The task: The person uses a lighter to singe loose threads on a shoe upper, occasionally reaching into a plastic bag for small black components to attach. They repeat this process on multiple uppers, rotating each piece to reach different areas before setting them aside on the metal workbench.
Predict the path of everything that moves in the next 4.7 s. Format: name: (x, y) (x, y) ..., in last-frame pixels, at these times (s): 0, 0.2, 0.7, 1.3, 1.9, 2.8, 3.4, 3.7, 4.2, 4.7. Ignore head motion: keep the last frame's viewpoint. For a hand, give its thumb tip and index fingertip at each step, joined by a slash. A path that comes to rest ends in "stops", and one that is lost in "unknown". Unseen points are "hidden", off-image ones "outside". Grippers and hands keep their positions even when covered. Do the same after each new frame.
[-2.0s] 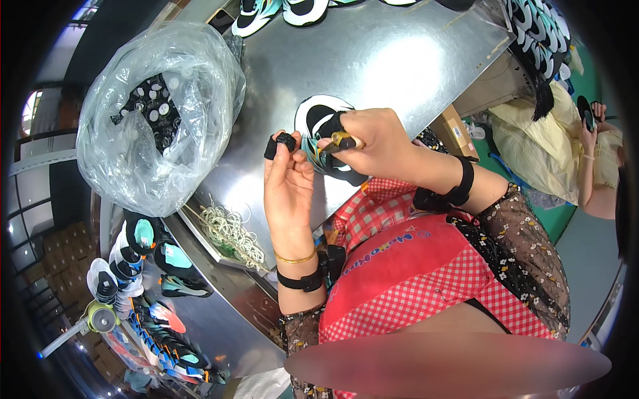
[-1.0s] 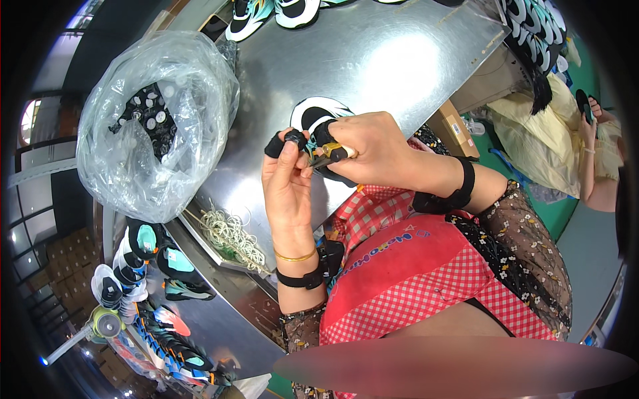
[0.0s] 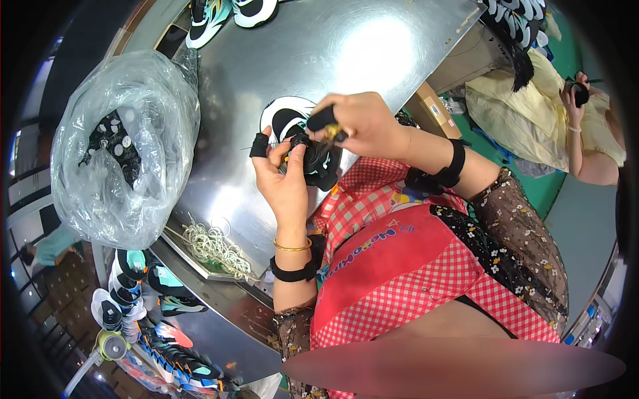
small yellow-handled pliers: (332, 134) (328, 111) (326, 144) (329, 138) (331, 84) (363, 74) (355, 72) (339, 85) (347, 114) (332, 119)
black, teal and white shoe upper: (300, 140) (301, 142) (299, 145) (298, 145) (300, 141) (310, 134) (314, 133) (312, 133) (322, 150) (319, 153)
round black lace dial: (299, 143) (290, 143) (281, 144) (293, 141) (311, 150) (320, 141) (330, 143) (327, 155) (321, 176) (321, 176)
left hand: (301, 147)/(268, 131) (290, 146)/(261, 131) (279, 147)/(265, 125) (294, 145)/(273, 127) (307, 158)/(277, 137) (294, 151)/(296, 143) (329, 155)/(304, 115) (345, 155)/(314, 115) (303, 129)/(303, 125) (288, 128)/(286, 127)
right hand: (321, 140)/(324, 131) (306, 130)/(312, 119) (313, 141)/(321, 131) (310, 152)/(327, 133) (301, 108)/(304, 106) (338, 90)/(345, 93) (321, 89)/(321, 86) (307, 103)/(311, 101) (324, 115)/(326, 104) (335, 124)/(340, 108)

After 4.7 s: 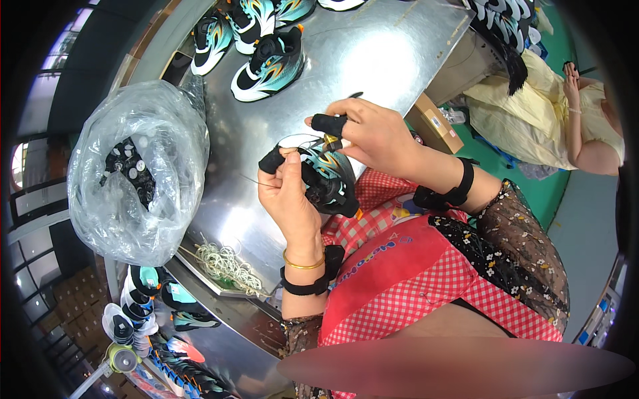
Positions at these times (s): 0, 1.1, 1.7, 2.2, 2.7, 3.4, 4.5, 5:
small yellow-handled pliers: (332, 142) (347, 108) (332, 158) (340, 139) (348, 156) (339, 151) (338, 113) (314, 129)
black, teal and white shoe upper: (319, 176) (326, 182) (330, 186) (330, 185) (332, 182) (333, 181) (336, 182) (340, 182)
left hand: (291, 152)/(290, 151) (300, 153)/(306, 151) (310, 155)/(307, 152) (304, 154)/(303, 154) (319, 156)/(317, 153) (317, 156)/(313, 154) (294, 141)/(311, 134) (303, 143)/(333, 152)
right hand: (335, 146)/(339, 130) (334, 121)/(349, 118) (337, 145)/(339, 141) (331, 153)/(338, 140) (339, 147)/(343, 139) (353, 142)/(345, 137) (339, 109)/(332, 101) (326, 131)/(326, 120)

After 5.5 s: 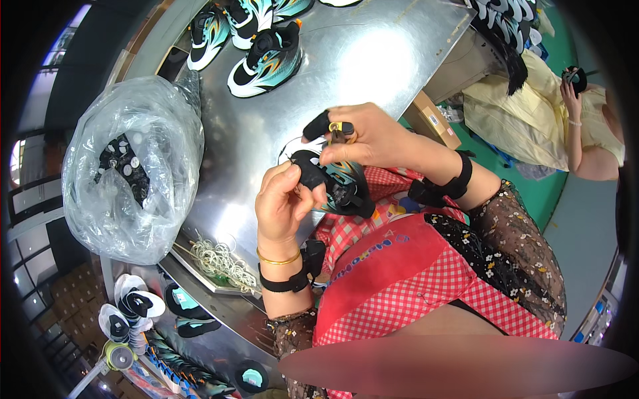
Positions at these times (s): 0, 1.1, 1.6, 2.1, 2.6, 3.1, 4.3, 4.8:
small yellow-handled pliers: (339, 130) (321, 163) (320, 161) (329, 145) (344, 131) (334, 172) (358, 118) (336, 134)
black, teal and white shoe upper: (332, 181) (335, 183) (336, 182) (325, 186) (333, 179) (327, 170) (317, 157) (315, 149)
round black lace dial: (341, 195) (341, 195) (341, 195) (336, 196) (331, 198) (326, 200) (323, 173) (315, 161)
left hand: (288, 166)/(315, 189) (307, 179)/(318, 208) (312, 176)/(317, 204) (331, 184)/(289, 147) (360, 207)/(347, 197) (280, 150)/(277, 154) (327, 193)/(310, 152) (315, 166)/(305, 142)
right hand: (319, 164)/(330, 140) (318, 142)/(329, 157) (318, 142)/(322, 161) (319, 176)/(319, 169) (329, 148)/(333, 142) (328, 195)/(348, 179) (336, 143)/(329, 131) (322, 142)/(327, 137)

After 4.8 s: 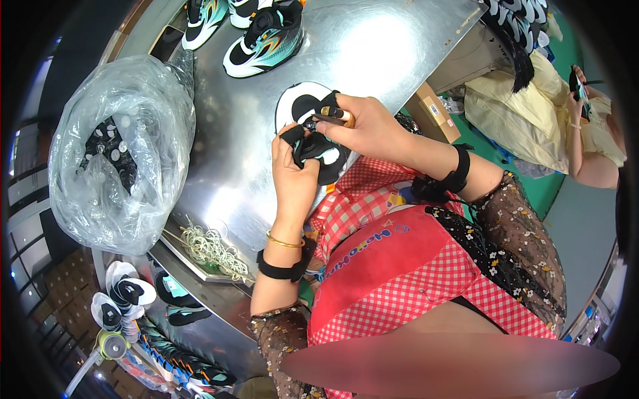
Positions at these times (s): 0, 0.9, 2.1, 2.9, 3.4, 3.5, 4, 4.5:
small yellow-handled pliers: (336, 118) (289, 32) (297, 135) (298, 158) (290, 160) (285, 150) (308, 89) (317, 118)
black, teal and white shoe upper: (313, 133) (146, 339) (206, 315) stops
black, teal and white shoe upper: (266, 41) (257, 43) (243, 150) (265, 135) (262, 133) (260, 131) (275, 135) (300, 145)
round black lace dial: hidden hidden hidden (233, 148) (248, 141) (256, 139) (265, 143) (296, 146)
left hand: (313, 151)/(304, 124) (164, 345)/(156, 350) (112, 147)/(106, 148) (226, 155)/(230, 137) (240, 148)/(247, 133) (246, 147)/(249, 132) (272, 149)/(243, 138) (297, 150)/(281, 136)
right hand: (322, 125)/(327, 120) (300, 48)/(305, 41) (271, 157)/(256, 141) (292, 158)/(304, 144) (287, 158)/(304, 144) (285, 154)/(300, 139) (292, 115)/(289, 105) (308, 125)/(311, 113)

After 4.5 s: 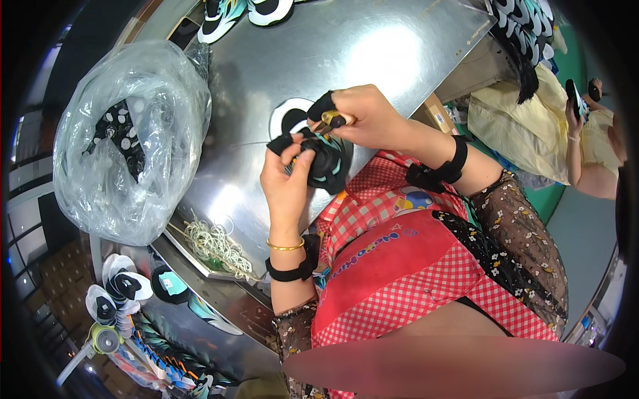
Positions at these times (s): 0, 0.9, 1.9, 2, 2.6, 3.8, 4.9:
small yellow-handled pliers: (332, 119) (333, 154) (357, 75) (358, 76) (362, 83) (350, 114) (335, 116)
black, teal and white shoe upper: (313, 145) (314, 146) (315, 141) (315, 142) (306, 128) (309, 131) (310, 133)
round black lace dial: (308, 147) (296, 146) (321, 156) (323, 155) (325, 162) stops
left hand: (308, 151)/(293, 135) (291, 150)/(285, 131) (325, 158)/(314, 143) (326, 156)/(317, 143) (362, 172)/(316, 119) (306, 124)/(305, 118) (318, 128)/(319, 125)
right hand: (322, 125)/(325, 114) (328, 150)/(346, 139) (323, 100)/(332, 103) (322, 97)/(331, 100) (328, 98)/(332, 97) (326, 126)/(329, 116) (347, 115)/(349, 105)

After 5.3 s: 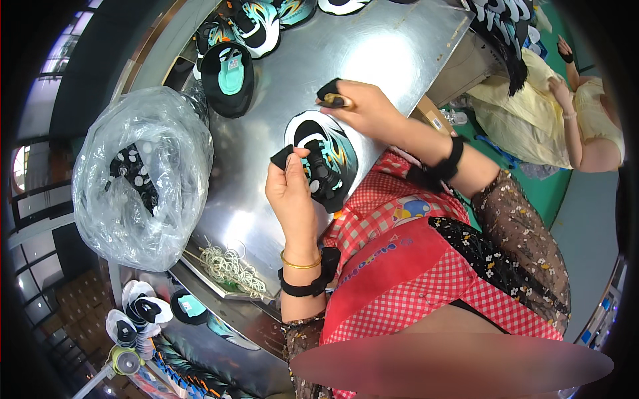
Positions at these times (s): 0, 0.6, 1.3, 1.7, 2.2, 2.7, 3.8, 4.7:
small yellow-handled pliers: (335, 101) (323, 101) (326, 128) (330, 141) (330, 122) (334, 102) (313, 155) (312, 157)
black, teal and white shoe upper: (323, 160) (319, 160) (317, 164) (318, 166) (321, 173) (324, 177) (325, 185) (324, 185)
left hand: (295, 158)/(304, 155) (294, 144)/(294, 143) (298, 145)/(299, 144) (302, 147)/(299, 143) (312, 152)/(317, 151) (296, 143)/(316, 139) (293, 172)/(307, 207) (290, 171)/(308, 202)
right hand: (326, 118)/(331, 109) (315, 111)/(316, 101) (314, 144)/(313, 135) (341, 129)/(337, 124) (343, 118)/(336, 108) (336, 103)/(339, 95) (313, 138)/(315, 156) (313, 144)/(319, 154)

